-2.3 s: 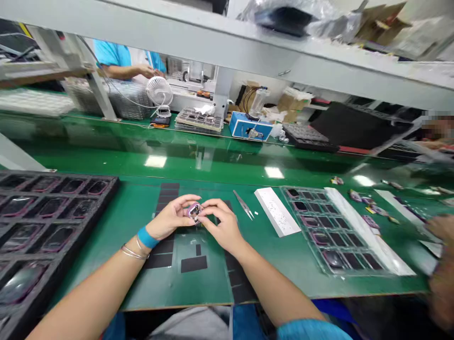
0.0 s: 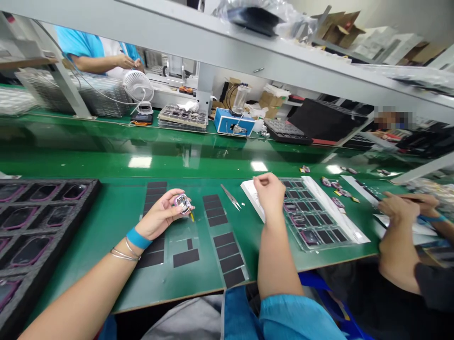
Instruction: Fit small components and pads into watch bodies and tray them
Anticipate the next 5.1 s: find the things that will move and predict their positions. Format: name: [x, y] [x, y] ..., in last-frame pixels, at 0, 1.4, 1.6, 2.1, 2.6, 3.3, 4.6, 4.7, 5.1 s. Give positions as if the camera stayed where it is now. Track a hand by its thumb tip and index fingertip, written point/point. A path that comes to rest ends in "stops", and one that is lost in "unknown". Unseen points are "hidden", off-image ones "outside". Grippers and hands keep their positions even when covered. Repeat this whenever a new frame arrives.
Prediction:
purple watch body with yellow-edged battery: [183, 203] [186, 207] [184, 205] [179, 199] [182, 205] [184, 214] [183, 221] [183, 219] [181, 217]
small black adhesive pad: [189, 244] [189, 244] [189, 244] [189, 244] [189, 244] [189, 244] [191, 242] [195, 207] [185, 214]
left hand: [183, 207]/[183, 193] [188, 215]/[187, 198] [188, 214]/[187, 197] [180, 202]/[179, 191] [184, 208]/[185, 195] [191, 211]/[190, 208] [190, 217]/[188, 213] [190, 215]/[188, 211] [190, 210]/[186, 208]
right hand: [255, 179]/[254, 181] [194, 207]/[193, 209] [194, 208]/[191, 210] [185, 220]/[184, 207] [197, 206]/[193, 201] [202, 195]/[200, 192] [196, 236]/[193, 238] [199, 213]/[198, 215] [184, 216]/[192, 212]

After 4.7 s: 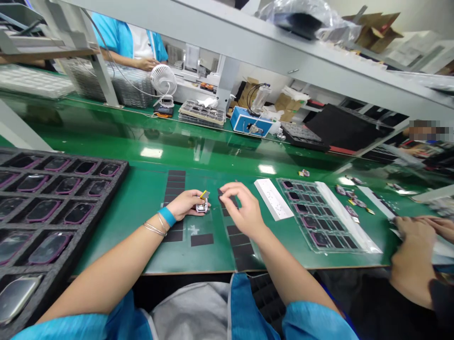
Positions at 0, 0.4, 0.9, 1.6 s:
small black adhesive pad: [221, 193] [204, 201] hidden hidden
right hand: [223, 198]/[222, 200] [204, 202]/[210, 200] [203, 204]/[207, 201] [207, 194]/[207, 190]

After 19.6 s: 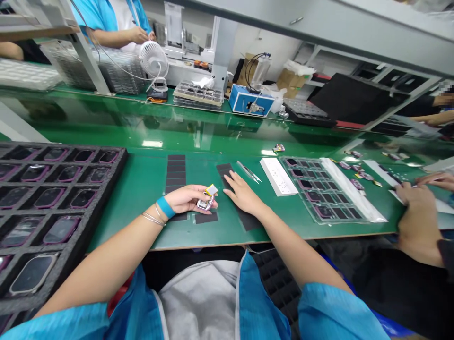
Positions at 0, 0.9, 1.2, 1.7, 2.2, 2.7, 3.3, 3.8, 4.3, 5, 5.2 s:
purple watch body with yellow-edged battery: [205, 202] [205, 205] [205, 204] [203, 193] [200, 191] [200, 190] [202, 189] [201, 186] [200, 183] [203, 184] [203, 185]
clear sheet of black pads: [245, 213] [237, 204] stops
small black adhesive pad: hidden hidden hidden [225, 187] [205, 186] hidden hidden hidden hidden hidden hidden
left hand: [212, 200]/[216, 196] [212, 200]/[217, 196] [212, 200]/[217, 197] [211, 189]/[211, 186] [209, 184]/[209, 179] [210, 185]/[209, 182] [207, 184]/[209, 181] [203, 186]/[208, 177] [206, 184]/[206, 172] [209, 188]/[212, 182] [210, 188]/[211, 183]
right hand: [226, 192]/[224, 179] [216, 215]/[213, 213] [215, 212]/[215, 212] [229, 188]/[231, 192] [205, 190]/[211, 184] [206, 190]/[210, 186] [208, 180]/[207, 179] [205, 183]/[199, 182] [204, 187]/[204, 173] [202, 194]/[198, 176] [202, 191]/[198, 176]

